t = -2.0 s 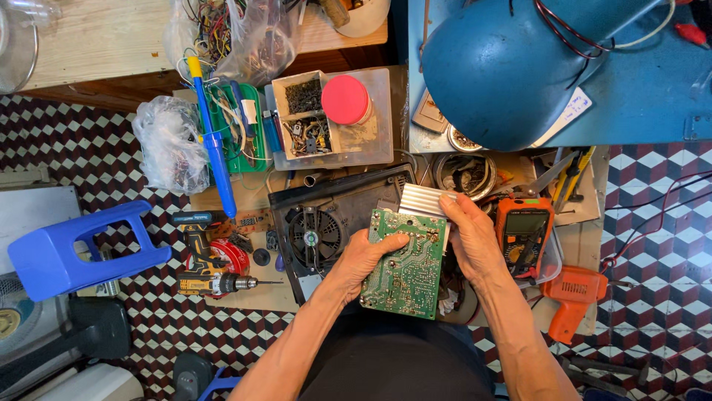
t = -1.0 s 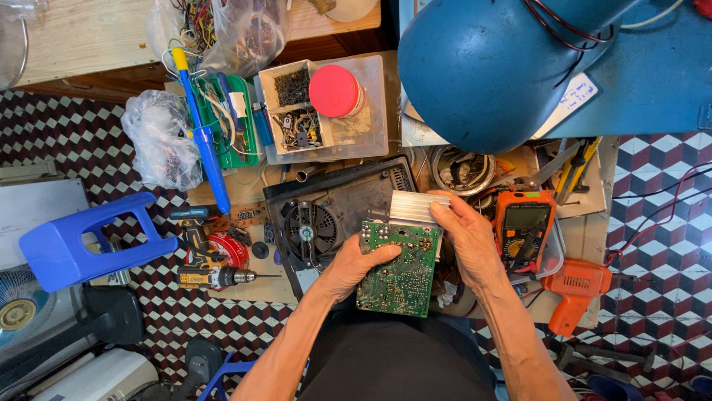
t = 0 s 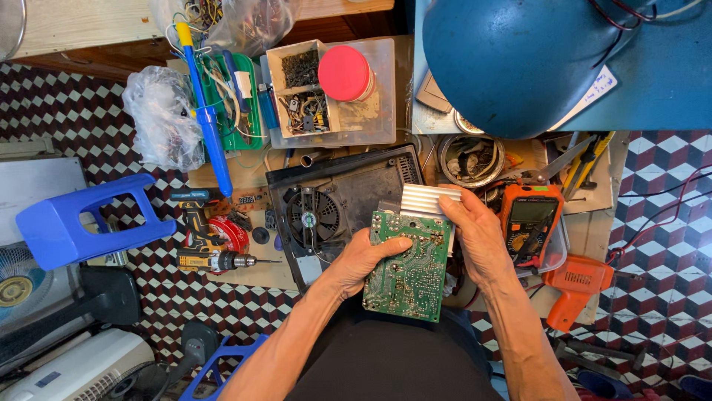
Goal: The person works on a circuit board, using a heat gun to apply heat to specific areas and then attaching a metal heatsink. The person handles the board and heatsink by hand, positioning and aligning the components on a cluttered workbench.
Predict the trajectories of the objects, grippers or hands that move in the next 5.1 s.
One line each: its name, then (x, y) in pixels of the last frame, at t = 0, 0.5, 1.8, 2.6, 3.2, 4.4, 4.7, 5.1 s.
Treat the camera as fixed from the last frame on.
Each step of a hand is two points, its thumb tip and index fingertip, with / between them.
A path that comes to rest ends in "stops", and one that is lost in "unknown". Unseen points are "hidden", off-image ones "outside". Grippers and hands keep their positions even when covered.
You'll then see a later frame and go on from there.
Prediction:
green circuit board with metal heatsink: (409, 256) (414, 257) (423, 262) (427, 273) (425, 275) (417, 278) stops
left hand: (405, 242)/(415, 234) (409, 241)/(419, 235) (420, 253)/(425, 238) (426, 269)/(428, 225) (419, 276)/(424, 244) (411, 283)/(417, 248) (407, 283)/(414, 253) (406, 279)/(413, 256)
right hand: (445, 200)/(434, 190) (446, 199)/(437, 192) (467, 206)/(456, 188) (478, 208)/(468, 190) (478, 212)/(467, 191) (471, 208)/(457, 194) stops

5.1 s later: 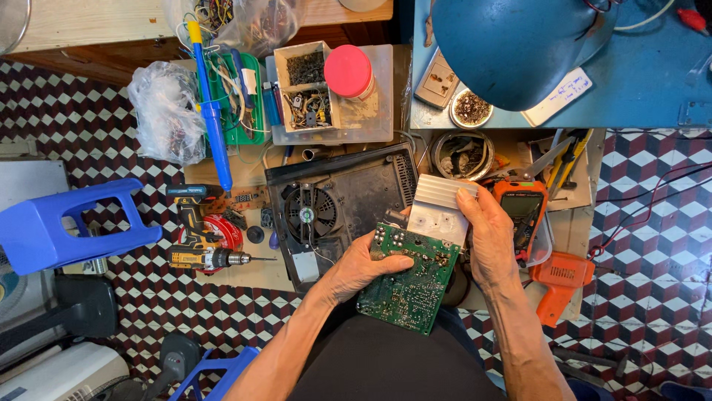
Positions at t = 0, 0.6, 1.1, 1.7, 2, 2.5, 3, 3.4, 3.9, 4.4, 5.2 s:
green circuit board with metal heatsink: (415, 261) (411, 263) (410, 261) (410, 261) (408, 260) (386, 273) (338, 272) (319, 258) (288, 256) (257, 282) (344, 323)
black plastic casing with fan: (347, 209) (347, 209) (347, 209) (347, 209) (347, 209) (347, 209) (347, 209) (347, 209) (347, 209) (333, 221) (350, 199)
left hand: (407, 263)/(411, 243) (406, 257)/(410, 239) (406, 253)/(409, 239) (405, 252)/(413, 243) (402, 245)/(411, 242) (376, 253)/(388, 248) (327, 253)/(338, 252) (306, 242)/(317, 238) (270, 240)/(283, 232) (230, 274)/(244, 257) (334, 306)/(347, 298)
right hand: (464, 195)/(450, 187) (459, 199)/(446, 191) (455, 204)/(443, 190) (456, 203)/(444, 191) (454, 202)/(441, 192) (424, 209)/(414, 199) (426, 214)/(419, 203) (464, 244)/(465, 229) (454, 285)/(455, 270) (383, 250)/(391, 227) (438, 337)/(438, 320)

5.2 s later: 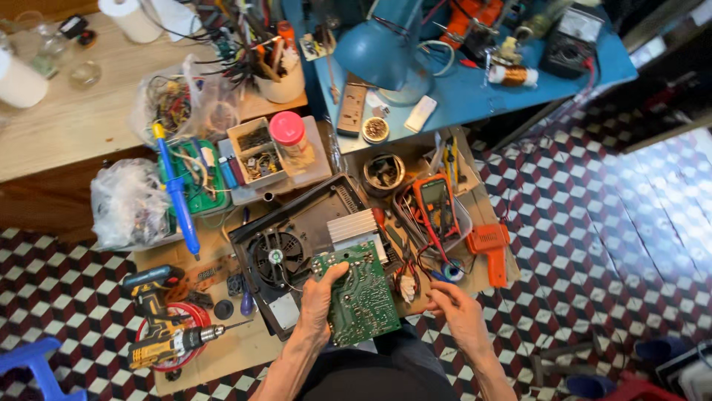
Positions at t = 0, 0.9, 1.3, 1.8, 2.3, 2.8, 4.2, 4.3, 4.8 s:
green circuit board with metal heatsink: (356, 284) (637, 398) outside outside outside outside (304, 298) (300, 292) (272, 270)
black plastic casing with fan: (308, 254) (308, 254) (308, 254) (308, 254) (308, 254) (308, 254) (308, 254) (308, 254) (335, 239)
left hand: (344, 266)/(352, 266) (648, 385)/(637, 375) outside/(684, 391) (664, 394)/(646, 382) (654, 393)/(639, 381) outside/(579, 390) (282, 285)/(292, 282) (279, 278)/(289, 274) (255, 259)/(261, 253)
right hand: (435, 291)/(430, 285) (688, 390)/(662, 362) outside/(697, 374) (696, 394)/(674, 368) (676, 385)/(656, 361) (612, 385)/(589, 358) (315, 265)/(311, 257) (311, 258)/(308, 251) (372, 212)/(372, 208)

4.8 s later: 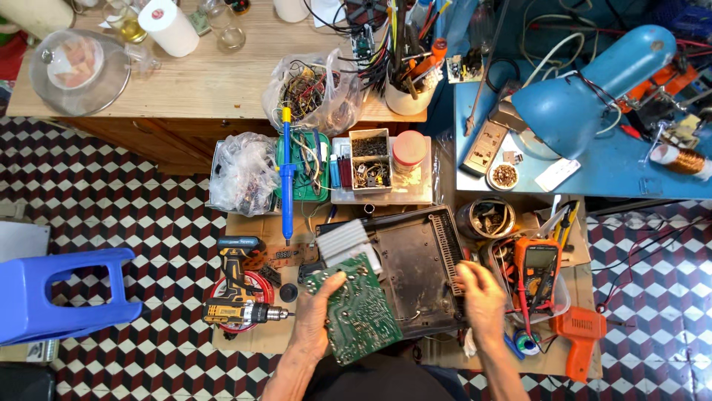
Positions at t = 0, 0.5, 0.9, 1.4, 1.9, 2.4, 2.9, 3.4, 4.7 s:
green circuit board with metal heatsink: (352, 296) (337, 274) (326, 276) (332, 276) (340, 276) (348, 277) (354, 280) (408, 291) outside
black plastic casing with fan: (395, 267) (391, 274) (393, 277) (392, 281) (395, 281) (395, 284) (399, 284) (439, 275) (416, 285)
left hand: (340, 280)/(343, 272) (322, 258)/(325, 253) (308, 259)/(313, 253) (317, 259)/(319, 253) (323, 261)/(325, 257) (333, 261)/(332, 254) (342, 261)/(343, 259) (398, 284)/(403, 272) outside/(566, 396)
right hand: (460, 268)/(459, 262) (477, 288)/(486, 282) (477, 306)/(480, 306) (471, 330)/(471, 329) (470, 281)/(483, 261) (470, 287)/(480, 274) (479, 285)/(479, 279) (501, 293)/(499, 284) outside

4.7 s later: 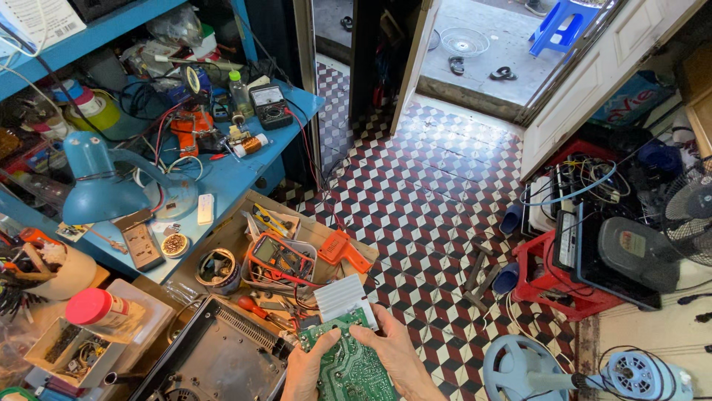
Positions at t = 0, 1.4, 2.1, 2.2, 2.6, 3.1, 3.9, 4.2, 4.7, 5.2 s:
green circuit board with metal heatsink: (348, 351) outside outside outside (193, 351) (170, 317) (177, 288) (173, 302) (167, 308) (172, 310)
left hand: (333, 331)/(331, 321) (275, 389)/(282, 383) (205, 393)/(217, 387) (196, 389)/(209, 383) (168, 348)/(180, 343) (144, 312)/(155, 307) (153, 280)/(161, 281) (149, 295)/(158, 293) (143, 308)/(155, 303) (149, 307)/(160, 303)
right hand: (355, 326)/(353, 309) (298, 379)/(297, 348) (227, 381)/(235, 355) (221, 375)/(228, 349) (190, 328)/(196, 309) (169, 295)/(172, 282) (178, 268)/(179, 258) (173, 281)/(174, 273) (164, 291)/(167, 278) (170, 290)/(173, 280)

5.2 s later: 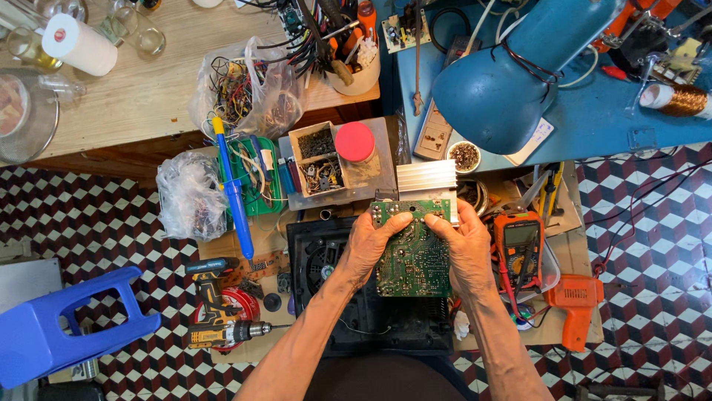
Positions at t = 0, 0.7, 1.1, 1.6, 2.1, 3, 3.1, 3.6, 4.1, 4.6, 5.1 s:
green circuit board with metal heatsink: (415, 236) (419, 246) (439, 249) (454, 266) (451, 280) (416, 291) (416, 292) (418, 297) (375, 312) (294, 324) (279, 305)
left hand: (405, 219)/(408, 210) (409, 227)/(411, 225) (432, 229)/(433, 220) (449, 243)/(448, 233) (444, 262)/(444, 245) (413, 270)/(412, 253) (410, 271)/(409, 255) (411, 278)/(413, 258) (360, 297)/(368, 289) (274, 313)/(282, 302) (261, 292)/(271, 285)
right hand: (431, 219)/(435, 199) (436, 228)/(442, 210) (459, 237)/(472, 212) (477, 255)/(487, 238) (475, 272)/(489, 247) (439, 275)/(448, 254) (437, 276)/(445, 257) (440, 283)/(455, 259) (392, 288)/(402, 266) (294, 302)/(304, 275) (276, 288)/(294, 249)

